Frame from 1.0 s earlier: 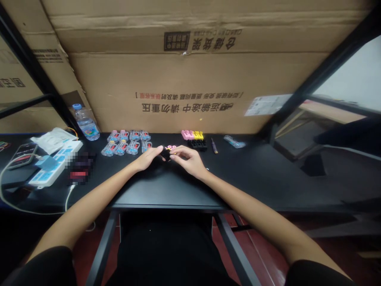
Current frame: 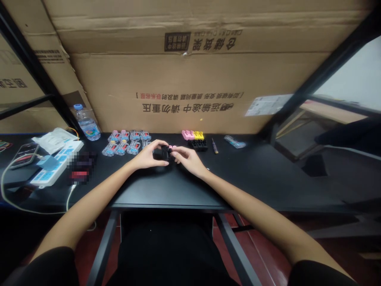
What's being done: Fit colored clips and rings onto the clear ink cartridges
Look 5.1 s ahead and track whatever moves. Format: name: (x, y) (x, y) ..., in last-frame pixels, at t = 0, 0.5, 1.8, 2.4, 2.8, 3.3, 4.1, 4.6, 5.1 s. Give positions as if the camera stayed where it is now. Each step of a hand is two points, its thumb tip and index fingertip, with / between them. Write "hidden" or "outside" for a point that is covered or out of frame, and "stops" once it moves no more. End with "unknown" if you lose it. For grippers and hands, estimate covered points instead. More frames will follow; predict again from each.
black cartridge clip: (163, 154) (163, 155) (179, 149) (179, 151) (179, 151) (178, 152) (175, 157) stops
clear ink cartridge: (145, 144) (145, 144) (148, 148) (148, 148) (150, 148) (158, 154) (160, 157) stops
left hand: (168, 164)/(169, 146) (167, 164)/(170, 148) (150, 146)/(151, 139) (153, 153)/(151, 140) (153, 153)/(158, 139) (161, 163)/(163, 150) (167, 167)/(169, 157) stops
right hand: (171, 153)/(170, 151) (171, 154)/(171, 152) (174, 151)/(175, 147) (173, 151)/(175, 153) (172, 152)/(174, 153) (172, 153)/(172, 153) (169, 159)/(169, 156) stops

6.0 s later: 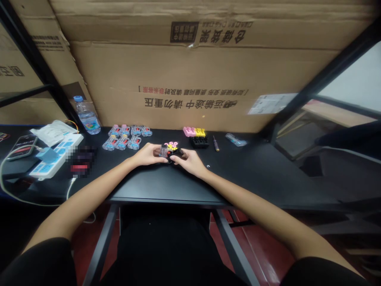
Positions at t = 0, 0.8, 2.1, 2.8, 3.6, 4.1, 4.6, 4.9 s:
black cartridge clip: (176, 155) (176, 156) (175, 150) (176, 149) (175, 148) (176, 149) (179, 147) (180, 150)
clear ink cartridge: (162, 153) (162, 153) (168, 151) (166, 144) (163, 141) (161, 141) (163, 143) (165, 144)
left hand: (168, 163)/(170, 154) (168, 163)/(170, 154) (164, 148)/(171, 147) (167, 150)/(168, 141) (166, 145)/(164, 134) (163, 146)/(160, 137) (166, 149)/(163, 140) (167, 151)/(166, 141)
right hand: (170, 157)/(172, 156) (170, 160)/(171, 157) (178, 149)/(172, 143) (178, 149)/(172, 144) (179, 146)/(174, 142) (176, 154)/(174, 145) (177, 148)/(175, 144) (177, 149)/(176, 148)

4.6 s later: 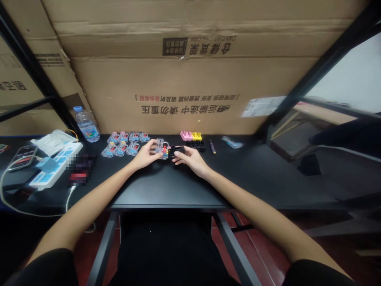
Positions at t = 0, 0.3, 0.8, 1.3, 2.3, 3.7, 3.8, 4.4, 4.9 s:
black cartridge clip: (176, 152) (177, 154) (174, 157) (174, 158) (171, 152) (172, 147) (174, 146) (171, 151) (169, 154)
left hand: (164, 154)/(161, 145) (165, 156)/(164, 146) (165, 158)/(166, 148) (166, 159)/(165, 147) (163, 153)/(164, 153) (164, 150)/(156, 152) (163, 149)/(156, 151) (166, 152)/(158, 155) (168, 157)/(161, 143)
right hand: (174, 153)/(172, 149) (175, 153)/(173, 152) (173, 155)/(170, 154) (172, 156)/(170, 154) (178, 153)/(172, 147) (175, 150)/(175, 147) (177, 148)/(178, 145) (171, 156)/(175, 154) (167, 161)/(174, 158)

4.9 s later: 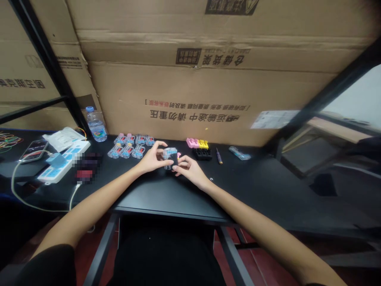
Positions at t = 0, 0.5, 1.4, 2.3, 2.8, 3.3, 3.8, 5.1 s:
black cartridge clip: (174, 160) (173, 160) (176, 155) (184, 147) (184, 146) stops
clear ink cartridge: (169, 156) (168, 156) (174, 161) (178, 145) stops
left hand: (173, 163)/(167, 148) (174, 162)/(172, 150) (170, 156)/(171, 151) (167, 153)/(167, 146) (163, 158)/(166, 156) (162, 159)/(164, 158) (156, 155)/(158, 151) (174, 167)/(175, 147)
right hand: (172, 167)/(179, 164) (172, 168)/(179, 164) (181, 156)/(179, 153) (184, 153)/(182, 145) (181, 146)/(185, 142) (178, 147)/(184, 144) (200, 145)/(201, 142) (175, 154)/(175, 158)

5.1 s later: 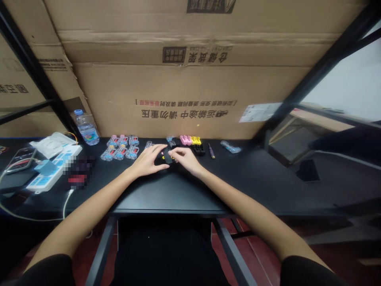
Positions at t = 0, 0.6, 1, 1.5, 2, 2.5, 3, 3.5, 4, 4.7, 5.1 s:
black cartridge clip: (167, 158) (164, 155) (164, 155) (158, 153) (159, 159) (158, 159) (162, 159) (162, 160) (163, 159) (160, 156) (160, 156)
small black ring: hidden hidden hidden hidden (170, 163) (172, 162) (166, 156) (166, 157) (167, 156) hidden hidden
left hand: (168, 166)/(168, 146) (163, 160)/(168, 148) (160, 156)/(166, 153) (163, 156)/(163, 145) (161, 154)/(161, 151) (161, 154)/(161, 151) (164, 158)/(161, 157) (165, 157)/(162, 157) (164, 159)/(162, 157) (160, 159)/(161, 161) (160, 159)/(161, 161)
right hand: (169, 152)/(169, 156) (168, 155)/(168, 156) (171, 158)/(168, 159) (171, 154)/(169, 153) (173, 161)/(172, 161) (176, 162)/(170, 163) (167, 159)/(165, 157) (167, 159)/(167, 157) (168, 155)/(170, 152) (171, 166)/(169, 166) (173, 168)/(169, 166)

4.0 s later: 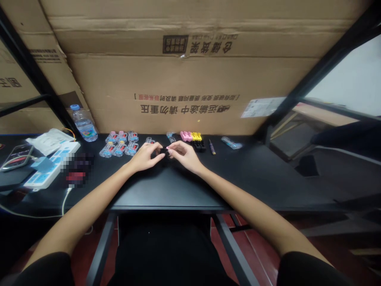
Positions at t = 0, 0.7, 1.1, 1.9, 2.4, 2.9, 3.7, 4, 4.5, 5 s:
black cartridge clip: (163, 156) (159, 153) (159, 152) (165, 154) (165, 154) (166, 154) (166, 155) (167, 154) (169, 152) (170, 154)
right hand: (168, 151)/(170, 149) (171, 162)/(169, 162) (172, 164)/(168, 162) (171, 153)/(166, 151) (170, 156)/(166, 152) (172, 152)/(166, 151) (171, 155)/(165, 152) (172, 153)/(166, 150) (168, 157)/(166, 148) (167, 159)/(164, 150)

